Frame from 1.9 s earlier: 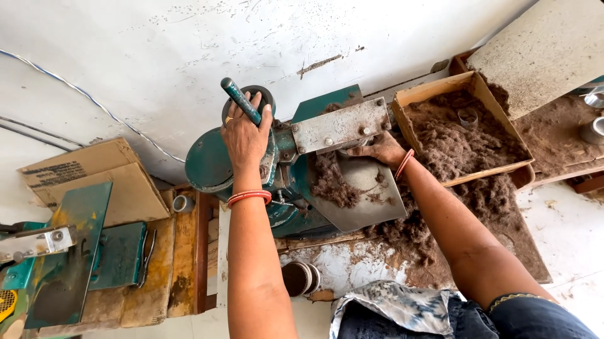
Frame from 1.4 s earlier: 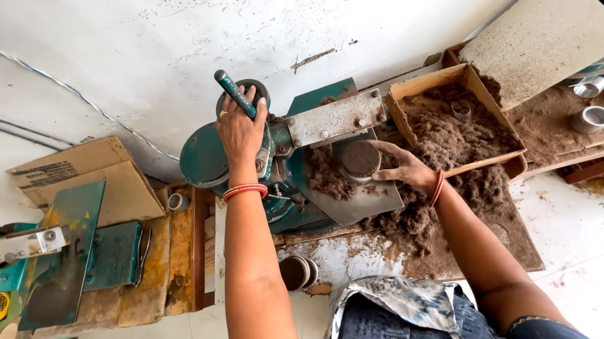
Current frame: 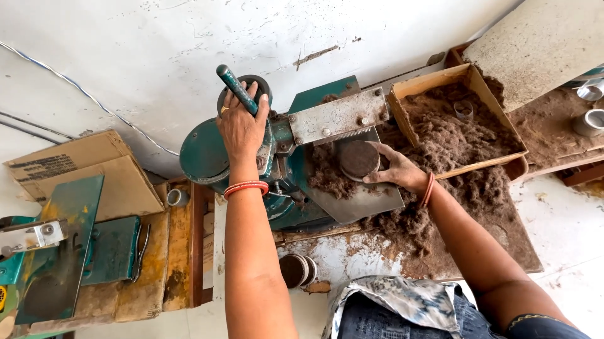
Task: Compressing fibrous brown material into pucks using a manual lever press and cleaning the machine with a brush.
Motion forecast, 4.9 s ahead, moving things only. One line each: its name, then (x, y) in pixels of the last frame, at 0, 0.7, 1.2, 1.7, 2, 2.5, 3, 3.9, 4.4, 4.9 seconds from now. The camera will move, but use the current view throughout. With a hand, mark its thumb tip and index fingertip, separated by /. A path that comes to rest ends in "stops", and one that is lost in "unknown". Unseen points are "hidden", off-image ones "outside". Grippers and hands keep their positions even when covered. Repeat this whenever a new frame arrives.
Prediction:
round metal cup packed with brown fiber: (359, 160) (353, 148) (352, 143) (357, 155) (353, 150) (352, 138) (360, 157) (353, 139) (359, 158) (352, 146)
right hand: (365, 180)/(365, 141) (353, 160)/(357, 129) (368, 134)/(360, 127) (359, 176)/(365, 137) (354, 163)/(360, 129) (354, 144)/(354, 125) (367, 179)/(367, 138) (353, 145)/(354, 129) (366, 182)/(365, 138) (354, 159)/(356, 128)

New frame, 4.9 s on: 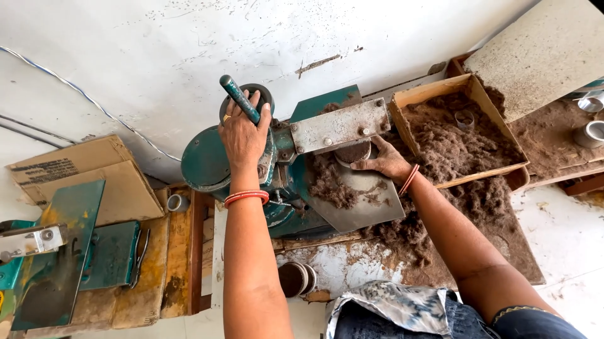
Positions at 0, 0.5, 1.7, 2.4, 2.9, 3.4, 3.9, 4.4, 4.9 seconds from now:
round metal cup packed with brown fiber: (353, 153) (352, 150) (355, 145) (358, 162) (353, 150) (359, 165) (356, 158) (354, 144) (358, 167)
right hand: (355, 166)/(357, 134) (359, 159)/(365, 130) (356, 149)/(354, 133) (361, 179)/(368, 142) (355, 158)/(355, 135) (365, 185)/(367, 145) (357, 175)/(363, 141) (353, 151)/(356, 130) (367, 190)/(364, 149)

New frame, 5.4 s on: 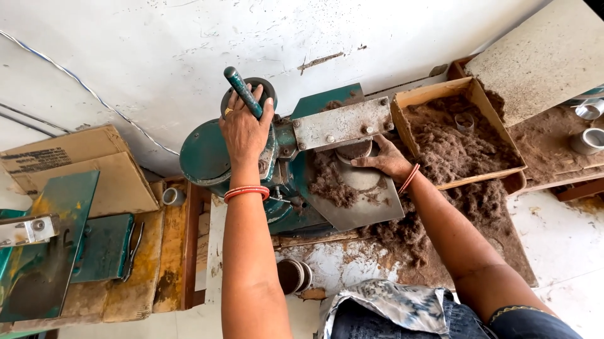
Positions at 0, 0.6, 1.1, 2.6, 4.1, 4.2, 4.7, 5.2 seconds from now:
round metal cup packed with brown fiber: (354, 152) (361, 160) (360, 155) (359, 150) hidden (391, 143) (375, 159) (367, 148)
left hand: (271, 102)/(261, 88) (273, 99)/(263, 86) (271, 102)/(262, 87) (273, 101)/(263, 86) (298, 93)/(282, 80) (304, 92)/(292, 82) (287, 101)/(278, 87) (286, 105)/(275, 90)
right hand: (355, 162)/(358, 134) (365, 178)/(374, 140) (360, 172)/(370, 137) (359, 162)/(361, 132) unknown

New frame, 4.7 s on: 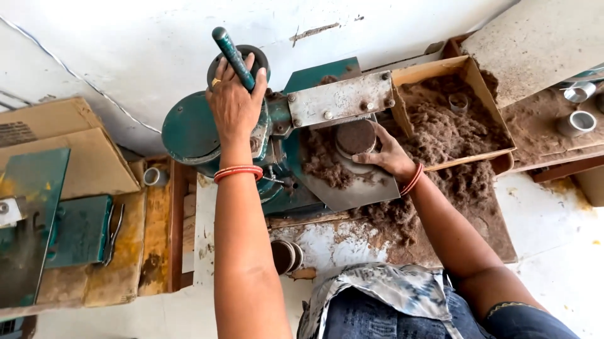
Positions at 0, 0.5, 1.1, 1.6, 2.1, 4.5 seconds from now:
round metal cup packed with brown fiber: (356, 139) (347, 128) (354, 145) (347, 128) (410, 155) (345, 243)
left hand: (263, 73)/(253, 57) (262, 77)/(250, 61) (259, 76)/(247, 60) (259, 77)/(248, 61) (266, 79)/(255, 62) (93, 121)/(36, 94)
right hand: (355, 160)/(362, 120) (350, 133)/(351, 110) (359, 168)/(362, 122) (346, 138)/(350, 110) (395, 179)/(414, 144) (397, 274)/(392, 242)

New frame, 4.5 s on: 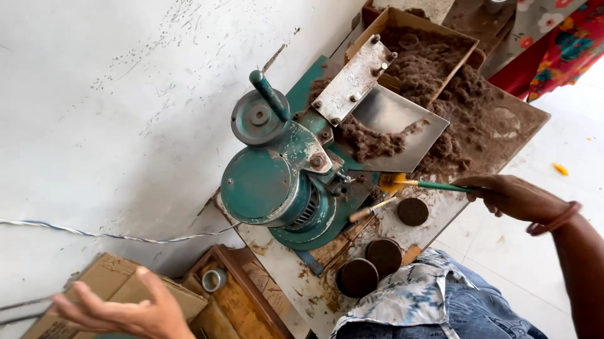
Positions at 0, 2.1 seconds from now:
green-handled paintbrush: (425, 185) (390, 115)
left hand: (140, 274)/(80, 284) outside
right hand: (482, 199)/(454, 179) (402, 117)/(396, 110)

